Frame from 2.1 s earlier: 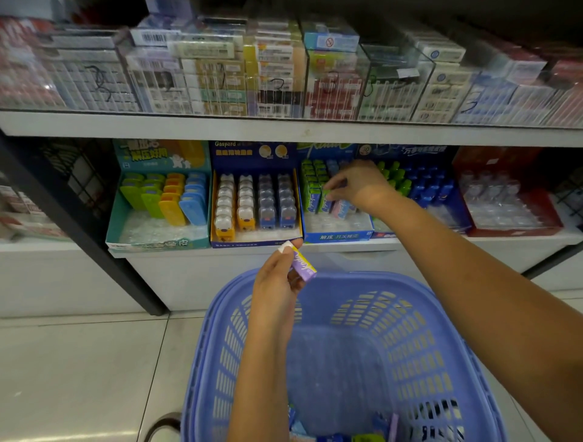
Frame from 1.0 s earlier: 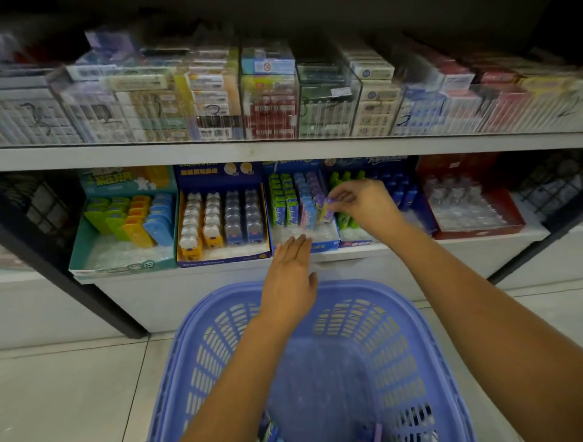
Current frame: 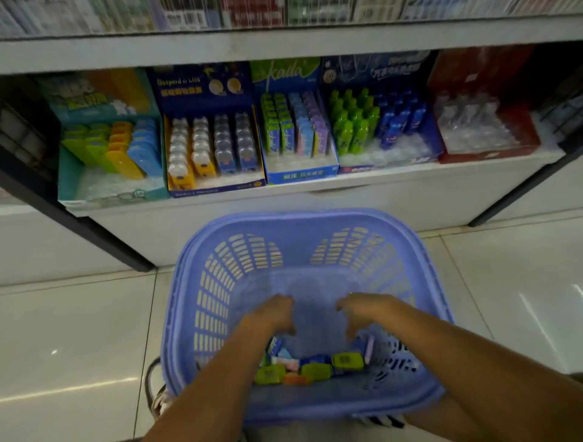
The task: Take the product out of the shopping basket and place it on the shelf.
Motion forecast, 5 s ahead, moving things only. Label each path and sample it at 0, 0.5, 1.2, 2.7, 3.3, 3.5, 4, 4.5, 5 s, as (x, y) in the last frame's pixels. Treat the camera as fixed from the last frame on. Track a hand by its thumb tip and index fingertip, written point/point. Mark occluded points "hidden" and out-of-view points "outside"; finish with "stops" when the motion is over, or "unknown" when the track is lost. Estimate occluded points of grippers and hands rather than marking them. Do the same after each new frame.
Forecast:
lime green pencil lead case: (347, 361) (342, 360) (314, 283) (206, 198) (211, 208) (144, 168) (70, 152) (81, 161) (79, 160)
blue eraser with clear cap: hidden hidden (328, 306) (248, 166) stops
blue eraser with clear cap: hidden hidden (294, 279) (221, 241) (206, 237) (171, 233) (116, 251) (119, 241) (122, 218)
left hand: (295, 328)/(293, 302) (269, 327)/(267, 323) (319, 284)/(314, 289) (209, 204)/(215, 198) (193, 196)/(209, 211) (135, 194)/(166, 198) (60, 232)/(94, 220) (79, 235)/(84, 216) (79, 219)/(88, 208)
right hand: (347, 334)/(340, 309) (345, 372)/(361, 356) (311, 301)/(315, 303) (249, 165)/(252, 152) (228, 211)/(203, 191) (157, 177)/(153, 153) (65, 151)/(66, 133) (82, 148)/(64, 127) (94, 171)/(77, 144)

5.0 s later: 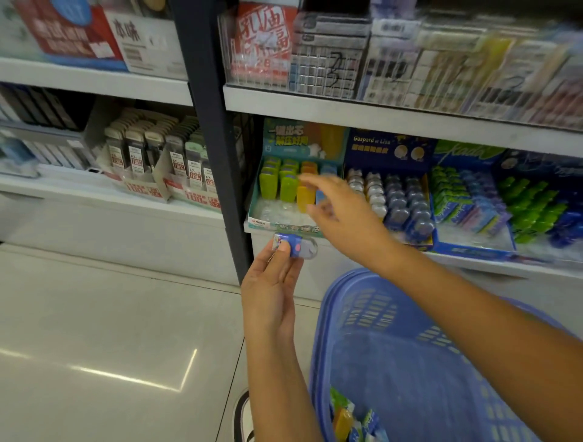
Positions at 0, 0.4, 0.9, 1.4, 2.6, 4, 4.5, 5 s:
blue eraser with clear cap: (295, 246) (396, 243) (399, 226) stops
miniature blue Pepsi bottle: outside outside outside outside hidden (538, 354) (575, 316) outside
miniature blue Pepsi bottle: outside outside outside outside hidden (486, 344) (545, 348) outside
green and blue Kada eraser: (374, 423) (374, 423) (374, 423) (374, 423) hidden (442, 310) (504, 368) (534, 304)
left hand: (287, 243)/(286, 232) (391, 250)/(390, 234) (399, 263)/(388, 230) (409, 353)/(404, 338) (393, 422)/(386, 393) (475, 306)/(473, 331) (539, 319)/(554, 324) (578, 302)/(582, 283)
right hand: (306, 203)/(298, 178) (417, 235)/(419, 226) (402, 223)/(401, 214) (454, 397)/(445, 364) outside/(417, 441) (534, 342)/(495, 325) (575, 308)/(546, 283) outside

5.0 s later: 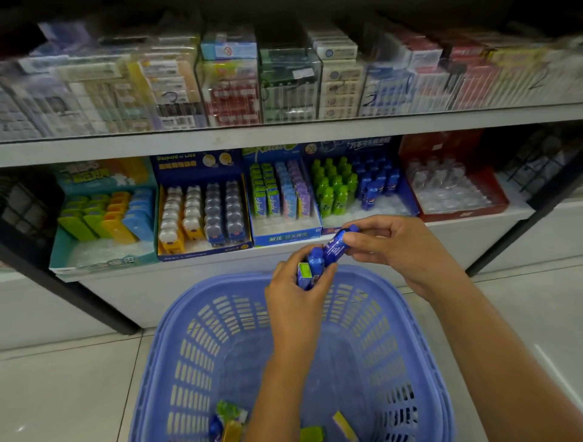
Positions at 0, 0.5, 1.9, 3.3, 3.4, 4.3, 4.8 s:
miniature blue Pepsi bottle: (338, 245) (391, 204) (385, 193) stops
miniature blue Pepsi bottle: (315, 263) (318, 252) (357, 272) (371, 194) stops
green and blue Kada eraser: (304, 274) (311, 257) (345, 283) (323, 270) (321, 268) (273, 201) (274, 206)
left hand: (334, 261)/(322, 247) (335, 242)/(336, 248) (357, 272)/(378, 273) (315, 263)/(335, 258) (314, 261)/(329, 257) (275, 267)/(269, 229) (273, 265)/(270, 232)
right hand: (344, 236)/(343, 229) (392, 204)/(394, 188) (359, 255)/(345, 243) (380, 197)/(379, 185) (337, 236)/(342, 231) (277, 193)/(276, 188) (276, 204)/(278, 196)

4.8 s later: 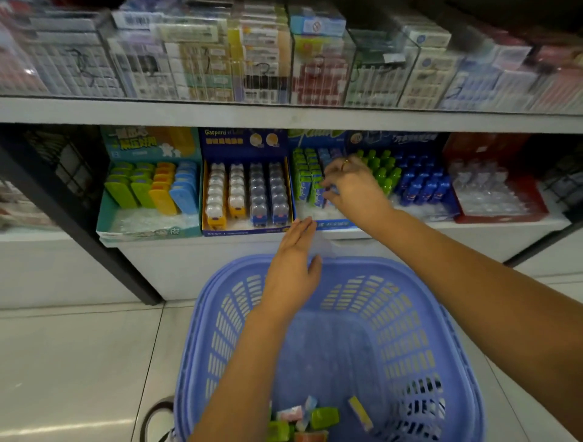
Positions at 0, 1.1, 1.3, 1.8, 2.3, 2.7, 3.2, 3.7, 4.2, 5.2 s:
lime green pencil lead case: (324, 417) (318, 417) (319, 412) (323, 332) (212, 218) (130, 191) (138, 200) stops
pink and blue Kada eraser: (308, 410) hidden hidden (304, 344) (180, 251) (128, 251) (125, 253) (133, 252) (137, 252) (233, 233)
pink and blue Kada eraser: (290, 414) hidden hidden (290, 338) (155, 274) (117, 281) (117, 285) (125, 282) (128, 282) (204, 250)
left hand: (315, 251)/(314, 218) (293, 403)/(286, 393) (296, 406)/(287, 396) (314, 320)/(316, 333) (174, 256)/(184, 255) (124, 262)/(135, 255) (117, 263)/(127, 257) (123, 261)/(130, 255) (123, 261)/(132, 254) (211, 238)/(216, 232)
right hand: (323, 191)/(324, 183) (322, 414)/(317, 403) (314, 410)/(314, 397) (317, 346)/(310, 332) (200, 219)/(201, 207) (130, 192)/(132, 175) (137, 197)/(145, 185) (132, 190)/(145, 182) (145, 191)/(148, 186) (236, 227)/(234, 216)

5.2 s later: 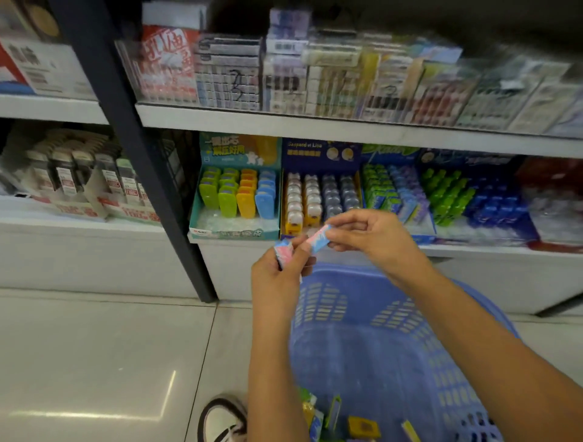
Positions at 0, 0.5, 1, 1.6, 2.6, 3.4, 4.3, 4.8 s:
pink and blue Kada eraser: (318, 240) (407, 211) (403, 214) stops
pink and blue Kada eraser: (284, 253) (332, 249) (361, 252) (446, 210) (408, 220) stops
purple Kada eraser: (411, 431) (411, 431) (411, 431) (411, 431) (411, 431) (411, 431) (405, 376) (401, 337)
orange pencil lead case: (363, 427) (363, 427) (363, 427) (363, 427) (363, 427) (363, 427) (359, 424) (393, 353)
lime green pencil lead case: (333, 413) (333, 413) (333, 413) (333, 413) (333, 413) (333, 413) (335, 373) (364, 320)
left hand: (303, 242)/(308, 237) (343, 233)/(361, 249) (363, 253)/(367, 240) (441, 248)/(424, 217) (411, 261)/(404, 223) (349, 394)/(340, 378) (340, 357)/(335, 371) (388, 325)/(392, 318)
right hand: (327, 234)/(327, 224) (421, 207)/(418, 199) (411, 208)/(418, 194) (453, 204)/(462, 194) (414, 219)/(413, 210) (408, 423)/(406, 401) (359, 422)/(362, 415) (386, 355)/(405, 358)

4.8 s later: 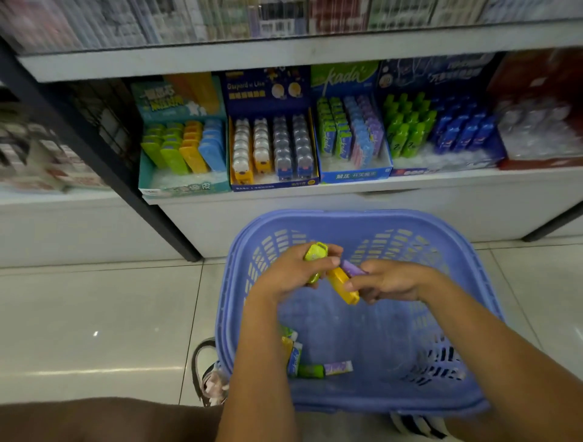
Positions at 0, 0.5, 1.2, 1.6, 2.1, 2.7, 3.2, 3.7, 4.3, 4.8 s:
purple Kada eraser: (353, 270) (352, 200) (383, 139) (379, 149) (376, 146) (376, 146) (376, 146) (376, 146) hidden hidden
orange pencil lead case: (343, 284) (291, 227) (319, 218) (318, 216) (311, 222) (182, 154) (185, 167) (164, 169) stops
lime green pencil lead case: (315, 258) (261, 229) (290, 219) (287, 219) (278, 217) (192, 227) (183, 229) (166, 216) (165, 148) (146, 158)
left hand: (338, 259)/(343, 253) (287, 221)/(287, 226) (312, 211)/(313, 218) (309, 210)/(309, 217) (306, 213)/(308, 218) (177, 205)/(196, 204) (165, 214)/(194, 205) (182, 208)/(173, 200) (167, 182)/(153, 168) (187, 196)/(162, 174)
right hand: (340, 287)/(356, 288) (345, 180)/(330, 199) (384, 137)/(384, 123) (382, 146)/(385, 139) (307, 224)/(293, 191) (190, 152)/(186, 137) (189, 154)/(198, 153) (169, 198)/(174, 201) (164, 140)/(161, 131) (139, 159)/(141, 140)

